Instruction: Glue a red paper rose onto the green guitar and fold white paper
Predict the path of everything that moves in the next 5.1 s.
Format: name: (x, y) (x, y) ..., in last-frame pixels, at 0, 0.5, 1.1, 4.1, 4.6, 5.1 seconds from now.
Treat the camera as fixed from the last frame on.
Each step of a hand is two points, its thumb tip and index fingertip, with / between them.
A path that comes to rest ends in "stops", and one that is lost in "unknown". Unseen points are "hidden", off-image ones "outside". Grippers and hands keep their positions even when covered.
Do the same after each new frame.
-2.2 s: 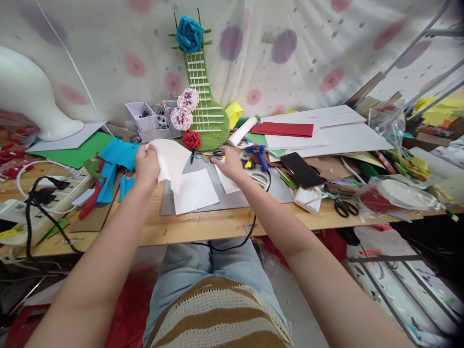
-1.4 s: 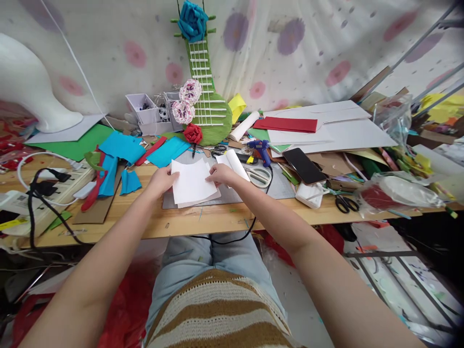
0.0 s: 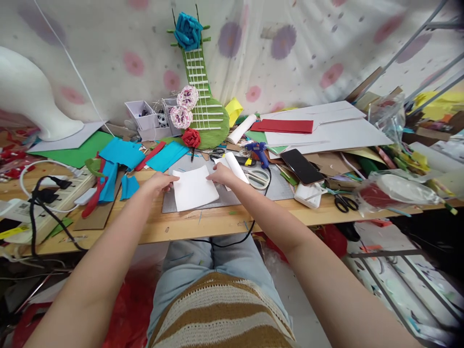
stack of white paper sheets: (195, 189) (184, 162) (189, 159) (186, 186) stops
white paper roll: (236, 169) (236, 169) (236, 169) (251, 161) (238, 171) (220, 184)
white paper sheet: hidden hidden hidden (128, 160) (176, 155) (184, 169)
left hand: (182, 181)/(176, 180) (173, 160)/(170, 154) (180, 166)/(176, 161) (109, 150)/(109, 159) (151, 131)/(157, 137) unknown
right hand: (207, 181)/(211, 172) (205, 163)/(206, 161) (200, 165)/(198, 162) (246, 157)/(252, 153) (188, 152)/(186, 161) (196, 169)/(200, 169)

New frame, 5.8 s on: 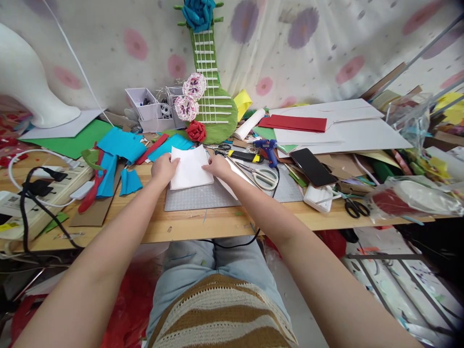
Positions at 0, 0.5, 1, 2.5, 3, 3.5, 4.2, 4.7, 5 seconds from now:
white paper roll: (233, 181) (234, 179) (243, 166) (243, 157) (253, 161) (229, 187) (229, 187) (229, 187) (234, 177)
white paper sheet: hidden hidden hidden hidden (130, 149) (186, 147) (191, 167) hidden hidden
left hand: (179, 159)/(175, 163) (177, 153)/(170, 146) (222, 155)/(216, 160) (178, 148)/(178, 154) (114, 130)/(116, 136) (165, 125)/(166, 135) (175, 158)/(171, 158) (180, 149)/(172, 145) (197, 154)/(193, 150)
right hand: (204, 168)/(207, 169) (224, 167)/(233, 157) (240, 147)/(236, 150) (228, 154)/(229, 148) (248, 158)/(254, 150) unknown

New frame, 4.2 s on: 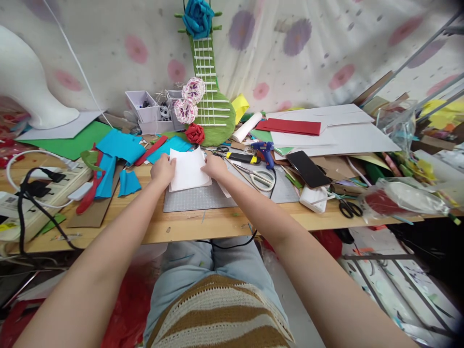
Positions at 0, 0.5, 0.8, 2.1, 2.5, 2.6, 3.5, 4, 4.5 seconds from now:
white paper roll: (225, 189) (225, 189) (231, 177) (237, 160) (246, 160) (258, 161) (240, 175) (230, 183) (227, 180)
white paper sheet: hidden hidden hidden hidden (153, 147) (127, 151) (188, 168) hidden hidden
left hand: (174, 159)/(170, 159) (179, 151)/(172, 147) (195, 156)/(192, 152) (177, 147)/(175, 154) (133, 142)/(136, 148) (109, 138)/(110, 146) (169, 158)/(170, 162) unknown
right hand: (204, 169)/(205, 166) (214, 172)/(224, 157) (218, 175)/(225, 160) (223, 152)/(224, 152) (235, 151)/(239, 147) (244, 154)/(248, 149) (200, 167)/(206, 155) (217, 167)/(220, 157) (225, 179)/(226, 166)

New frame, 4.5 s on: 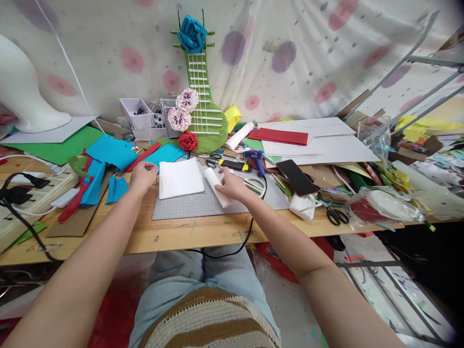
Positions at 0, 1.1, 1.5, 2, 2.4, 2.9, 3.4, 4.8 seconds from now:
stack of white paper sheets: (181, 179) (179, 176) (184, 159) (197, 158) (195, 159) (198, 160) (194, 177) (195, 163)
white paper roll: (218, 188) (238, 139) stops
left hand: (158, 169)/(156, 167) (171, 171)/(163, 166) (174, 160)/(175, 153) (191, 164)/(188, 163) (189, 161)/(186, 164) (192, 165)/(190, 165) (189, 172)/(185, 173) (190, 167)/(187, 163)
right hand: (217, 186)/(218, 174) (191, 171)/(196, 163) (202, 161)/(203, 158) (201, 158)/(202, 158) (204, 159)/(203, 161) (203, 161)/(204, 162) (209, 166)/(209, 154) (205, 168)/(204, 164)

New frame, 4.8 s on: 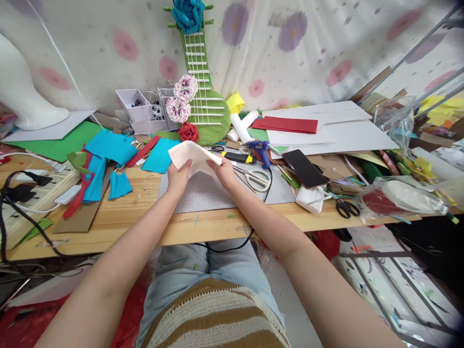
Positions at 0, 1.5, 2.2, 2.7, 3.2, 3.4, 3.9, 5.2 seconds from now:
stack of white paper sheets: (194, 157) (200, 169) (201, 174) stops
left hand: (191, 161)/(188, 157) (188, 179)/(189, 173) (196, 192)/(195, 187) (197, 189)/(197, 189) (198, 189)/(200, 189) (199, 191)/(202, 192) (200, 192)/(203, 190) (187, 172)/(175, 166)
right hand: (206, 162)/(205, 157) (207, 173)/(209, 167) (215, 185)/(215, 184) (215, 188)/(215, 189) (215, 190)/(209, 187) (214, 193)/(208, 192) (213, 191)/(208, 189) (199, 171)/(196, 153)

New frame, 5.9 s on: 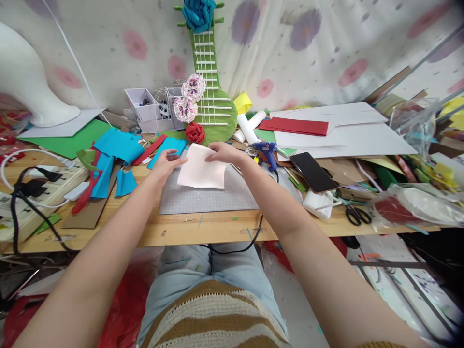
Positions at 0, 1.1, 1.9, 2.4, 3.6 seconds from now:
stack of white paper sheets: (203, 168) (215, 163) (212, 175) (209, 176) (205, 177)
left hand: (188, 160)/(178, 152) (209, 163)/(204, 167) (203, 170)/(203, 174) (199, 169)/(200, 172) (197, 186)/(196, 185)
right hand: (207, 161)/(208, 158) (223, 164)/(222, 161) (219, 178)/(217, 171) (217, 180)/(220, 178) (207, 167)/(205, 165)

